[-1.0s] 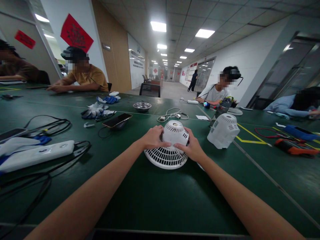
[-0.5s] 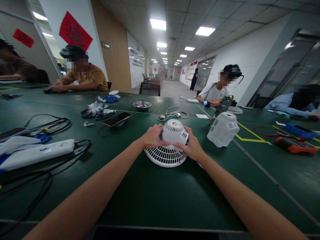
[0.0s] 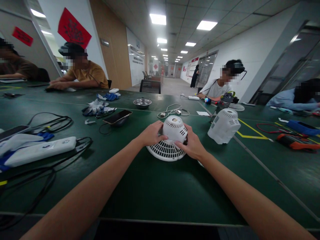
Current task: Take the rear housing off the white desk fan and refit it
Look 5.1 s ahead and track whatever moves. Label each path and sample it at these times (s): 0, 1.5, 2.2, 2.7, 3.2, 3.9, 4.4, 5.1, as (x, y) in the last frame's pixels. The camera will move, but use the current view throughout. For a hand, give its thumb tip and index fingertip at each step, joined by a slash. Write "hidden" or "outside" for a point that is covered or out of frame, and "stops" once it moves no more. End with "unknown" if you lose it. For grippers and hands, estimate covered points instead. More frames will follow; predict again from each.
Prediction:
white fan grille with motor: (166, 147) (168, 144) (168, 140) (168, 136) (172, 128) (172, 130) stops
white vented rear housing: (175, 129) (172, 130) (177, 129) (181, 123) (181, 128) (191, 128) (199, 128) (199, 128)
white vented rear housing: (230, 119) (230, 119) (230, 119) (230, 119) (230, 119) (230, 119) (231, 119) (237, 105)
stack of white fan housings: (224, 127) (224, 127) (224, 127) (224, 127) (224, 127) (224, 127) (227, 126) (228, 110)
left hand: (167, 136)/(168, 126) (169, 146)/(169, 119) (154, 125)/(155, 127) (147, 116)/(152, 128) (161, 126)/(159, 124) (162, 129)/(160, 128) stops
right hand: (176, 142)/(182, 124) (178, 145)/(176, 126) (186, 136)/(185, 123) (180, 138)/(189, 119) (188, 129)/(183, 130) unknown

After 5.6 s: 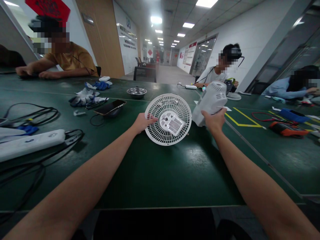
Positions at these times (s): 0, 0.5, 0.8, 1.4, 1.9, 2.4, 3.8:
white fan grille with motor: (168, 119) (168, 119) (168, 120) (168, 119) (168, 119) (169, 120) (163, 132)
white vented rear housing: (217, 93) (230, 98) (232, 98) (192, 111) (184, 117) (184, 121) (186, 117)
stack of white fan housings: (210, 104) (221, 109) (222, 109) (220, 114) stops
right hand: (202, 112)/(218, 108) (218, 112)/(232, 107) (223, 109)/(236, 106) (189, 118)/(197, 113) (184, 125)/(192, 116) (185, 118)/(184, 124) (185, 121)/(188, 114)

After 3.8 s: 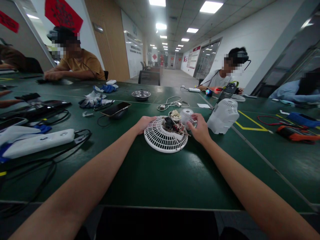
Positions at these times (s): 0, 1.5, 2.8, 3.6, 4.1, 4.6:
white fan grille with motor: (166, 133) (166, 136) (167, 140) (167, 140) (170, 136) (171, 136)
white vented rear housing: (189, 119) (174, 120) stops
left hand: (157, 118)/(158, 119) (160, 118)/(160, 112) (170, 132)/(172, 119) (170, 133)/(172, 118) (168, 126)/(171, 112) (172, 136)/(174, 109)
right hand: (188, 123)/(190, 116) (178, 130)/(182, 111) (177, 132)/(181, 110) (176, 133)/(181, 110) (179, 133)/(184, 110) (181, 137)/(181, 113)

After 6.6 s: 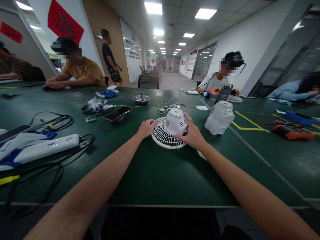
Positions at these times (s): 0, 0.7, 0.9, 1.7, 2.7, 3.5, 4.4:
white fan grille with motor: (170, 133) (171, 123) (171, 122) (173, 123) stops
white vented rear housing: (176, 122) (186, 115) (183, 119) (182, 123) stops
left hand: (157, 120)/(156, 124) (154, 115)/(157, 117) (160, 118)/(160, 120) (164, 126)/(162, 126) stops
right hand: (177, 136)/(184, 113) (185, 122)/(190, 115) (186, 122)/(179, 125) (184, 123)/(178, 126) stops

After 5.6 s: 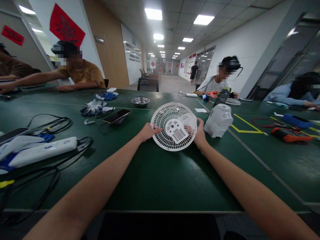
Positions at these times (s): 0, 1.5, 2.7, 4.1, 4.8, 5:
white vented rear housing: (223, 113) hidden (208, 105) (229, 109) stops
stack of white fan housings: (218, 121) hidden (205, 112) (222, 118) stops

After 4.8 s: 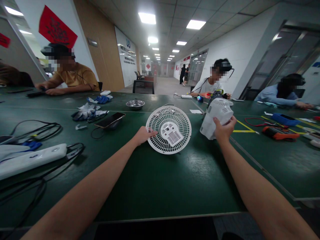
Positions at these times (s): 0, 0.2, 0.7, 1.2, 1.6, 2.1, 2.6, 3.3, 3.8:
white vented rear housing: (222, 109) (222, 109) (221, 108) (220, 108) (220, 107) (197, 112) (187, 124) (183, 127) (185, 125)
left hand: (157, 133)/(155, 134) (157, 133)/(156, 134) (157, 133)/(155, 134) (158, 132)/(156, 134) (158, 132)/(156, 134) (158, 133)/(155, 135) (158, 133)/(155, 135) (157, 132)/(155, 133) (147, 119)/(154, 124)
right hand: (214, 118)/(229, 115) (214, 118)/(229, 114) (214, 118)/(230, 113) (214, 118)/(230, 112) (215, 118)/(232, 111) (195, 122)/(207, 115) (186, 131)/(195, 129) (181, 127)/(172, 134) (183, 125)/(186, 124)

